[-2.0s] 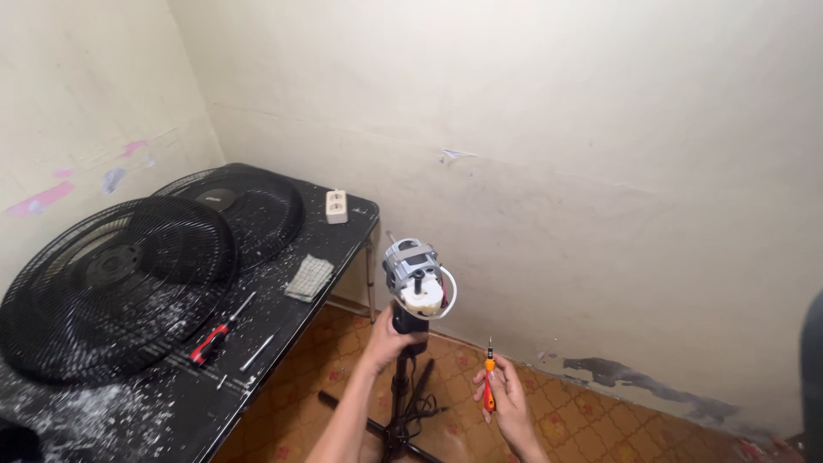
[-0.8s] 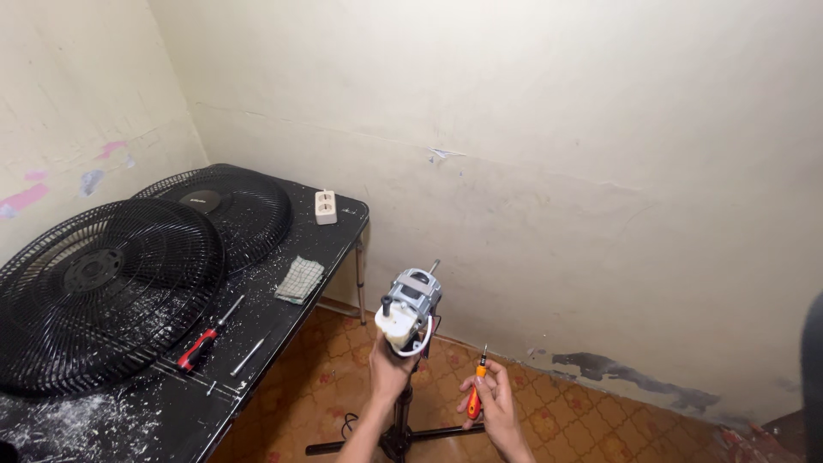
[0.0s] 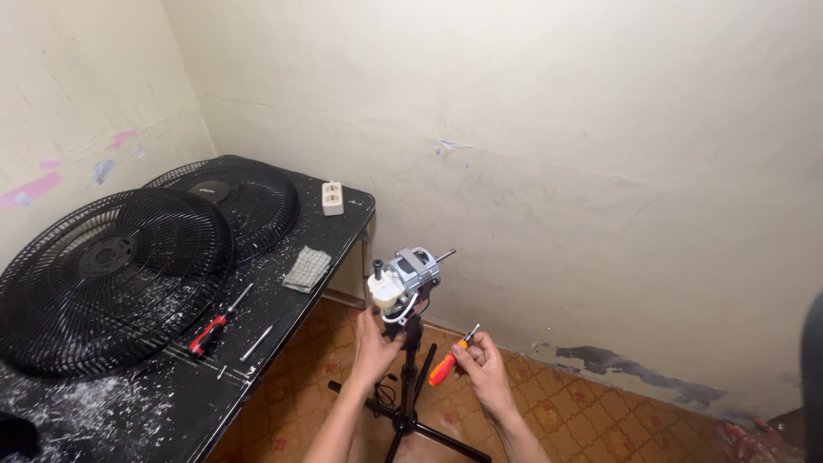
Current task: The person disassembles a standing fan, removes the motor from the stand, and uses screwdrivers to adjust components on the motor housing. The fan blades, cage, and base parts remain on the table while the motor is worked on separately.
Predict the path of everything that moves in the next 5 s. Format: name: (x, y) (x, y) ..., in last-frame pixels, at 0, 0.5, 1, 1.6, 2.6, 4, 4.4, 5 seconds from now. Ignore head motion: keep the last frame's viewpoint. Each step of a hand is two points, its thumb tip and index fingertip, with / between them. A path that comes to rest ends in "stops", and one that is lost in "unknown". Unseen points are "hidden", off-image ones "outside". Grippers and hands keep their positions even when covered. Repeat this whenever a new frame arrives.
small orange screwdriver: (451, 358) (403, 357) (377, 335) (384, 324) (389, 331) (383, 324) (387, 325) (391, 326)
left hand: (404, 330)/(380, 302) (403, 367)/(401, 349) (371, 345)/(371, 328) (379, 338)/(380, 317) (385, 345)/(383, 325) (378, 337)/(376, 318) (382, 341)/(381, 320) (387, 340)/(387, 321)
right hand: (458, 347)/(461, 346) (422, 344)/(429, 342) (414, 313)/(448, 249) (423, 309)/(446, 253) (424, 311)/(447, 255) (410, 305)/(444, 261) stops

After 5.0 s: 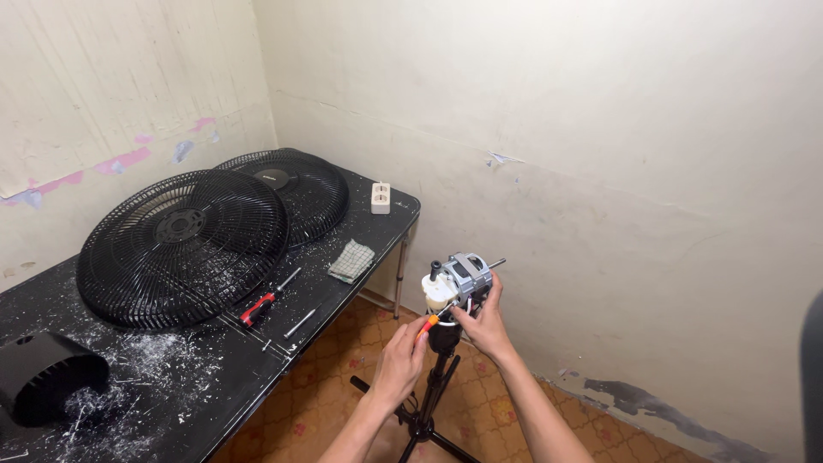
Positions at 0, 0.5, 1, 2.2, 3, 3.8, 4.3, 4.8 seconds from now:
standing fan with exposed motor: (454, 293) (456, 295) (461, 297) (470, 295) stops
small orange screwdriver: (431, 322) (433, 322) (438, 323) (450, 325) (442, 329) (447, 330) (453, 331) (393, 346)
left hand: (425, 334)/(427, 316) (431, 335)/(427, 318) (436, 334)/(432, 322) (450, 334)/(446, 323) (443, 335)/(434, 329) (451, 336)/(446, 327) (450, 326)/(448, 346) (387, 346)/(398, 352)
right hand: (453, 308)/(490, 267) (453, 309)/(492, 271) (458, 313)/(497, 273) (470, 315)/(500, 271) (469, 314)/(500, 274) stops

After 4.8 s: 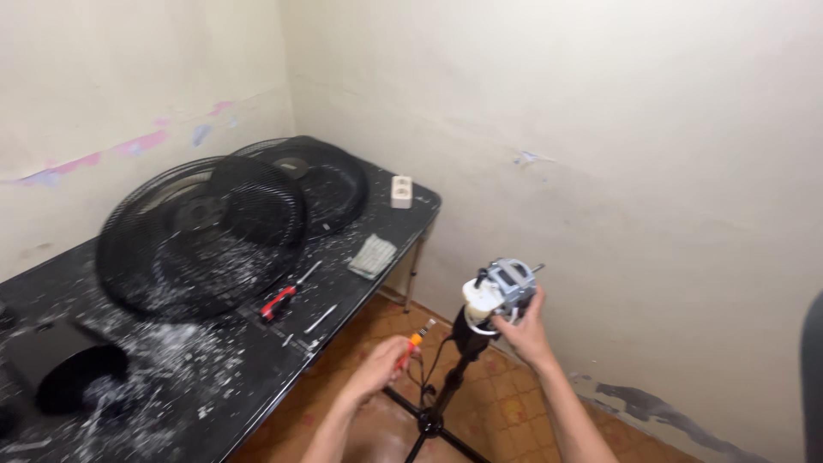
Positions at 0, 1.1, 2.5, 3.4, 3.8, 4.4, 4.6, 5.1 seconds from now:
small orange screwdriver: (413, 345) (304, 296) (302, 307) stops
red and black screwdriver: (288, 292) (288, 292) (375, 324) (460, 349) stops
left hand: (407, 345)/(417, 352) (301, 296)/(294, 291) (368, 346)/(357, 325) (450, 373)/(442, 348) (450, 372)/(442, 352) (450, 374)/(443, 353) (450, 374)/(442, 352) (448, 371)/(440, 345)

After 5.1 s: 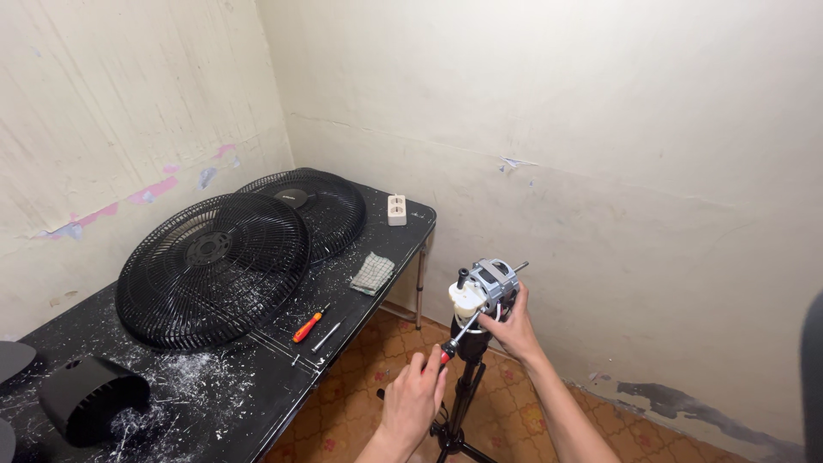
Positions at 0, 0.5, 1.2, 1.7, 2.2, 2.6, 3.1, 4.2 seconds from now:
standing fan with exposed motor: (482, 298) (482, 299) (484, 299) (488, 298) (478, 299) (478, 299) (472, 303) (446, 282)
red and black screwdriver: (450, 347) (442, 345) (438, 341) (447, 348) (455, 375) (508, 342) (538, 354) (489, 352)
left hand: (446, 372)/(436, 348) (437, 352)/(432, 351) (433, 357)/(425, 335) (440, 350)/(443, 361) (442, 386)/(454, 382) (498, 367)/(488, 361) (471, 342)/(453, 292) (447, 322)/(406, 266)
right hand: (479, 315)/(510, 275) (480, 316)/(514, 277) (478, 315)/(516, 273) (485, 315)/(518, 275) (488, 337)/(527, 287) (511, 356)/(493, 350) (549, 368)/(527, 362) (501, 368)/(490, 345)

